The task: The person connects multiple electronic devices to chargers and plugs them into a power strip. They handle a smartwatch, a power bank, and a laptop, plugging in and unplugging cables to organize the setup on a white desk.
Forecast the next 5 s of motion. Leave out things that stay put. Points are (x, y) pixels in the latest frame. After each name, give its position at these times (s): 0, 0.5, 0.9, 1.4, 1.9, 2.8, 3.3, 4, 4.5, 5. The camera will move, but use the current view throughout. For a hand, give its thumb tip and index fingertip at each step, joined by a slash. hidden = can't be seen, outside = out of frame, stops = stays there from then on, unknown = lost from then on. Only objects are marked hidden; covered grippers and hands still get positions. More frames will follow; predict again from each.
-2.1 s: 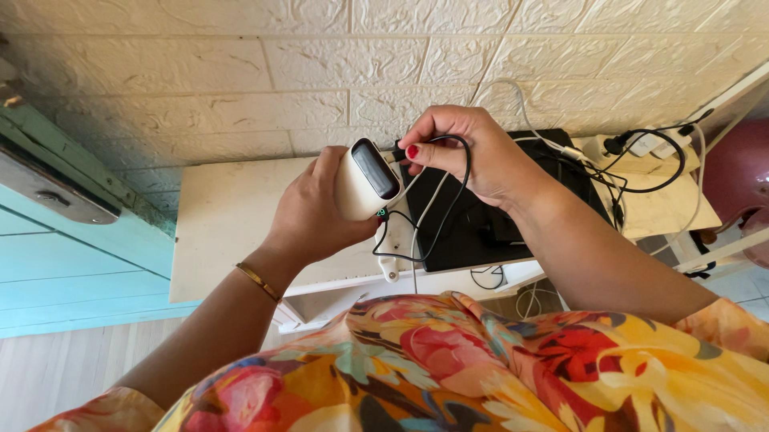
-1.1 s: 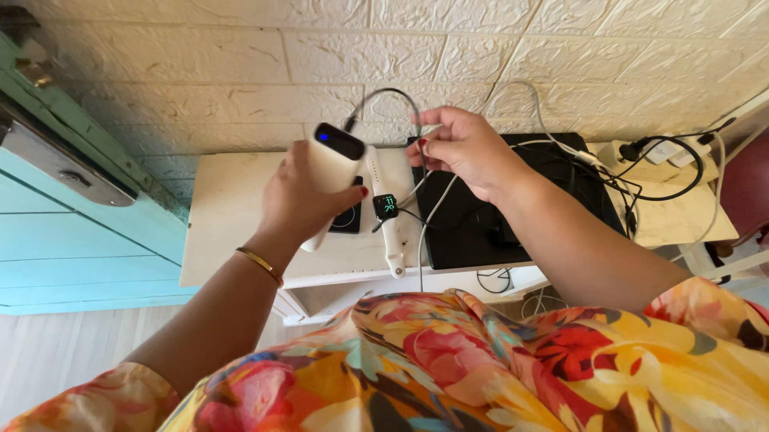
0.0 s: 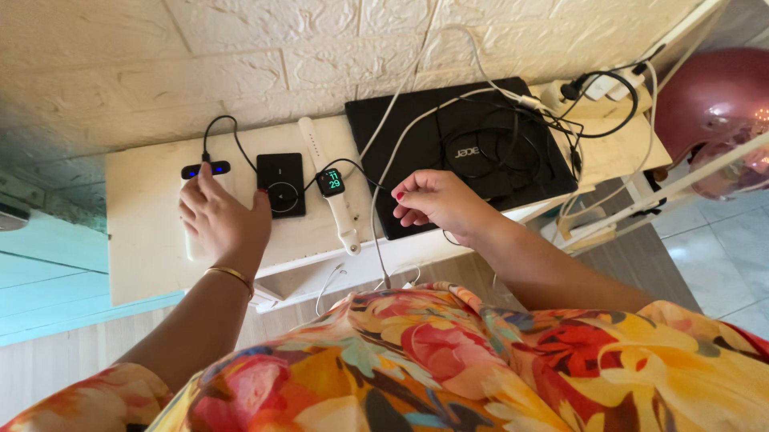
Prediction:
white power bank: (209, 206) (286, 190) stops
white charger with cable: (324, 288) (324, 288) (324, 288) (324, 288) (328, 176) (235, 213) (228, 253) (270, 267) (492, 186) (546, 148)
left hand: (262, 196)/(205, 164) (347, 183)/(327, 157) (342, 210)/(322, 203) (357, 241)/(338, 218) (314, 218)/(298, 194) (260, 243)/(250, 225) (270, 257)/(270, 281) (339, 302)/(344, 289) (390, 128)/(405, 170) (401, 105)/(409, 123)
right hand: (401, 198)/(398, 200) (476, 208)/(469, 211) (510, 206)/(506, 209) (435, 226)/(434, 229) (359, 197)/(353, 193) (294, 228)/(288, 232) (287, 274)/(287, 261) (301, 211)/(305, 241) (478, 231)/(483, 262) (547, 211)/(553, 217)

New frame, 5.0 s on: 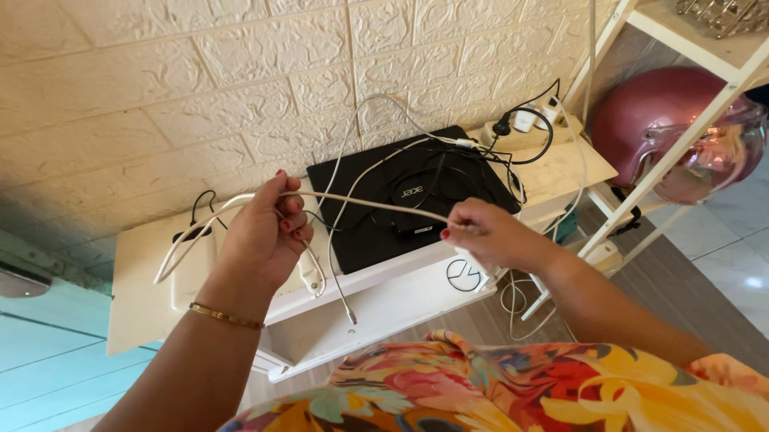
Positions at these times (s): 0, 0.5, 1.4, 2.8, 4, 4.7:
white charger with cable: (354, 200) (464, 138) (502, 112) (468, 94) (494, 117) (490, 103)
black wireless charging pad: (221, 234) (221, 234) (221, 234) (221, 234) (258, 253) (252, 211)
left hand: (282, 174)/(290, 187) (336, 129)/(337, 146) (408, 133)/(406, 145) (401, 116)/(412, 114) (265, 232)/(251, 226) (274, 215)/(226, 192)
right hand: (450, 236)/(460, 240) (652, 119)/(638, 142) (572, 106)/(589, 87) (571, 105)/(586, 88) (350, 202)/(361, 206) (351, 200)/(365, 202)

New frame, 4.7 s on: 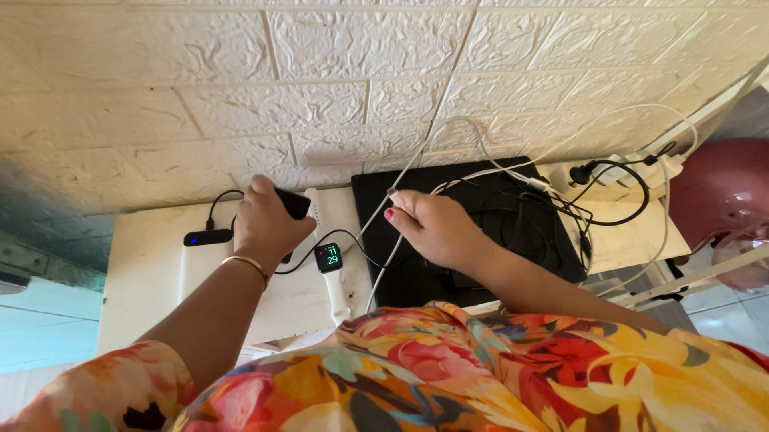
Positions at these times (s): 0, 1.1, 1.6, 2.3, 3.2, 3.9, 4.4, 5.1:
white power bank: (202, 264) (202, 264) (202, 264) (202, 264) (202, 264) (202, 264) (229, 267) (191, 292)
white charger with cable: (553, 149) (556, 149) (559, 148) (546, 168) (486, 185) stops
black wireless charging pad: (290, 214) (387, 192) (407, 201) (339, 205) (299, 266) (264, 278) stops
left hand: (308, 220)/(267, 190) (380, 218)/(371, 163) (384, 230)/(383, 177) (360, 188)/(312, 159) (308, 267)/(305, 272) (272, 267)/(246, 260) (270, 290)/(215, 261) (364, 222)/(347, 175)
right hand: (390, 222)/(402, 225) (402, 174)/(407, 171) (407, 189)/(413, 189) (432, 155)/(438, 136) (333, 261)/(335, 265) (355, 274)/(353, 265) (355, 280)/(349, 262) (540, 180)/(542, 179)

